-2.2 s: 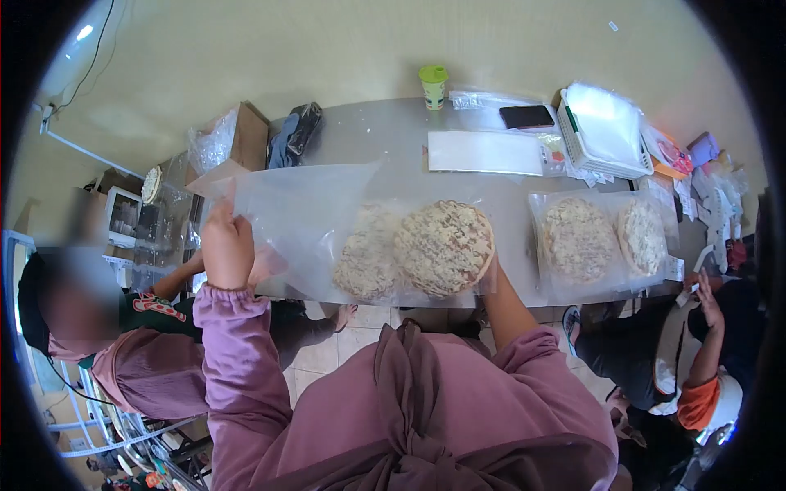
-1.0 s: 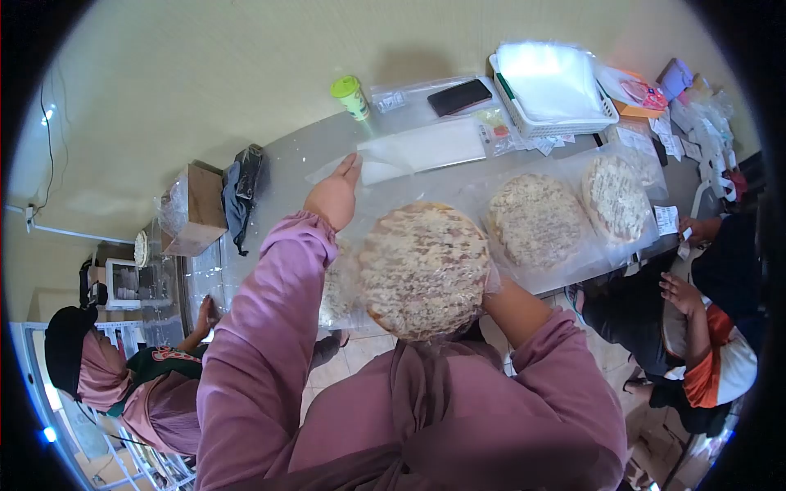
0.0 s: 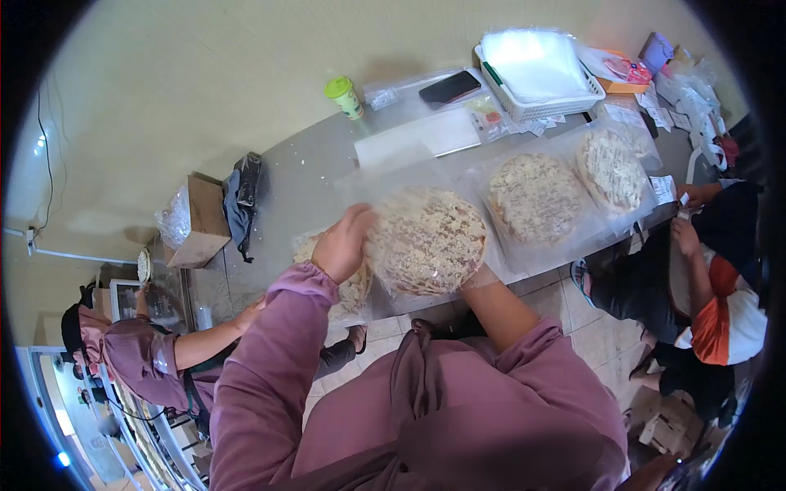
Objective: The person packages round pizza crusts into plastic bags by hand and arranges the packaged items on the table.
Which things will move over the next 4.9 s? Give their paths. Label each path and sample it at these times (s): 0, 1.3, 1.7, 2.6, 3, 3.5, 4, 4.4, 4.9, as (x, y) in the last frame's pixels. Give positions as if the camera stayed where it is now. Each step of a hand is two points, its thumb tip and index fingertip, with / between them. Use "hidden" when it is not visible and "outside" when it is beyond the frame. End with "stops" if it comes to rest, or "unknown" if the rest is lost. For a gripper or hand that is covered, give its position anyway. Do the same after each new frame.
round topped pizza crust: (425, 241) (416, 238) (508, 191) (540, 194) stops
clear plastic bag: (411, 227) (416, 240) (508, 195) (534, 203) stops
clear plastic bag: hidden hidden hidden (548, 56) (537, 60) (532, 76) (359, 245) (349, 258) (365, 287)
left hand: (359, 234)/(373, 214) (430, 302)/(425, 299) (470, 304)/(461, 300) (527, 259)/(535, 222) (494, 250)/(487, 214) (438, 231)/(426, 198) (364, 244)/(328, 206) (319, 267)/(324, 264) (360, 268)/(352, 270)
right hand: (462, 214)/(431, 205) (456, 229)/(432, 218) (554, 213)/(533, 188) (563, 90)/(565, 78) (534, 90)/(534, 90) (512, 95)/(509, 89) (406, 174)/(405, 175) (423, 147)/(421, 146) (379, 252)/(360, 230)

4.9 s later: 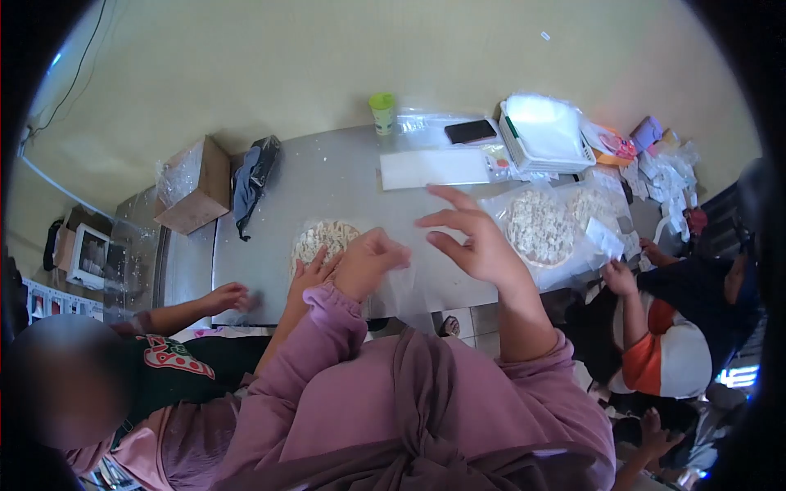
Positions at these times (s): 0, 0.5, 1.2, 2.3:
clear plastic bag: (418, 264) (449, 249) (431, 192) (257, 273)
left hand: (404, 251)/(395, 252) (432, 236)/(417, 241) (386, 232)/(398, 203) (239, 301)/(220, 276)
right hand: (444, 232)/(436, 210) (472, 222)/(470, 215) (463, 176)/(440, 147) (345, 260)/(351, 253)

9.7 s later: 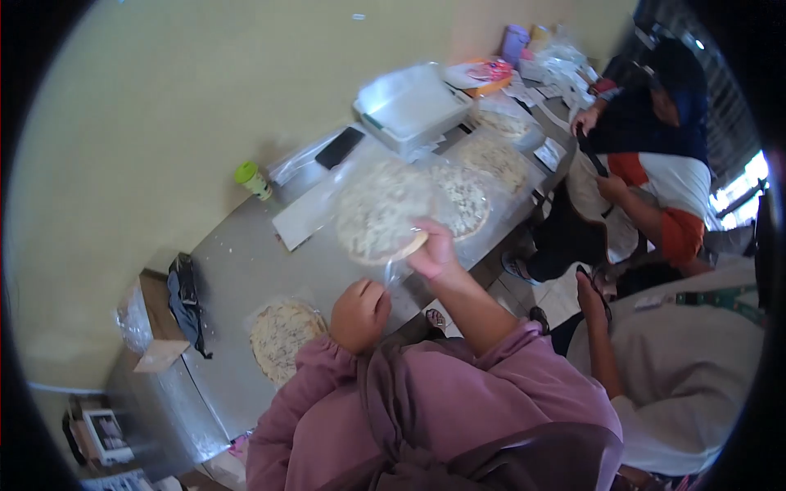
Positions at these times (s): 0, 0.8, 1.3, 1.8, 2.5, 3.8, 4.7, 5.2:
round topped pizza crust: (383, 211) (493, 161) (495, 160) stops
clear plastic bag: (381, 214) (491, 163) (495, 162) stops
clear plastic bag: hidden hidden hidden hidden (408, 105) (301, 327) (226, 352) (215, 359)
left hand: (386, 297)/(382, 297) (394, 306)/(395, 304) (357, 320)/(357, 314) (337, 340)/(337, 334) (341, 295)/(342, 293) (259, 352)/(262, 351) (235, 378)/(218, 362) (210, 417)/(189, 386)
right hand: (414, 221)/(393, 211) (515, 167)/(506, 164) (530, 173)/(535, 172) (448, 136)/(465, 106) (393, 130)/(394, 128) (342, 256)/(338, 243) (224, 321)/(206, 312) (269, 308)/(259, 297)

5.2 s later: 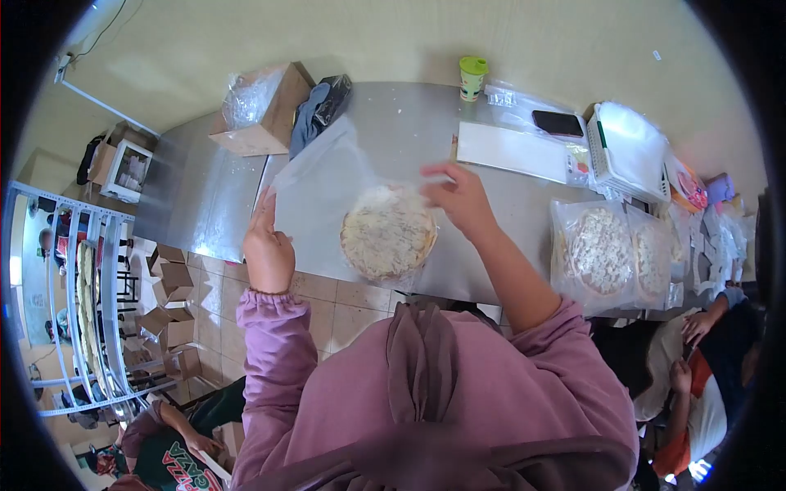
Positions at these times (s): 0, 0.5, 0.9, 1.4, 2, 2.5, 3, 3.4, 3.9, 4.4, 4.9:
round topped pizza crust: (388, 233) (386, 230) (386, 229) (471, 194) (463, 229) (416, 219) (432, 208) (426, 215) (398, 222) (549, 215) (619, 258)
clear plastic bag: (325, 190) (275, 220) (268, 225) (299, 181) (414, 159) (375, 166) (406, 199) (409, 215) (395, 226) (544, 219) (610, 257)
left hand: (266, 237)/(272, 193) (248, 259)/(230, 223) (241, 266)/(222, 233) (257, 220)/(240, 181) (369, 157)/(378, 121) (352, 203)/(381, 172) (368, 215)/(367, 210) (409, 258)/(402, 258) (410, 286)/(404, 283) (495, 304)/(497, 295) (567, 245)/(561, 213)
right hand: (425, 194)/(421, 176) (413, 235)/(417, 234) (400, 230)/(397, 219) (508, 180)/(482, 165) (482, 197)/(455, 193) (443, 191)/(417, 185) (464, 188)/(432, 176) (475, 192)/(444, 176) (449, 211)/(417, 203) (575, 249)/(565, 223) (641, 288)/(632, 268)

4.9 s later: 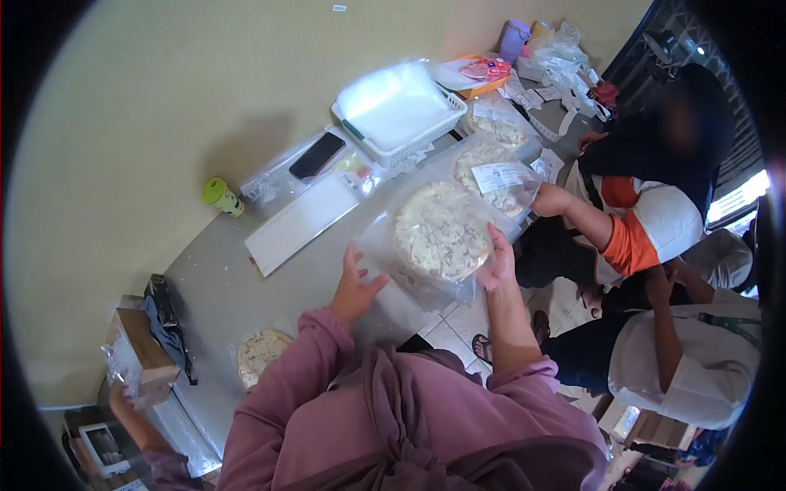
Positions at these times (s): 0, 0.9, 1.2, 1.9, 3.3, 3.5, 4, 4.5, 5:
clear plastic bag: hidden (389, 102) (388, 101) (267, 323) (215, 433) (187, 412) (225, 416) (217, 439) (193, 417)
left hand: (385, 274)/(361, 248) (377, 252)/(364, 238) (339, 273)/(335, 264) (257, 369)/(263, 350) (232, 456)/(220, 445) (219, 459)/(202, 443) (224, 456)/(199, 439) (237, 475)/(209, 462) (211, 456)/(186, 444)
right hand: (492, 225)/(469, 217) (386, 127)/(393, 122) (383, 122)/(388, 125) (270, 266)/(257, 279) (196, 428)/(172, 416) (215, 406)/(187, 396) (298, 348)/(301, 352) (267, 358)/(263, 357) (277, 326)/(266, 326)

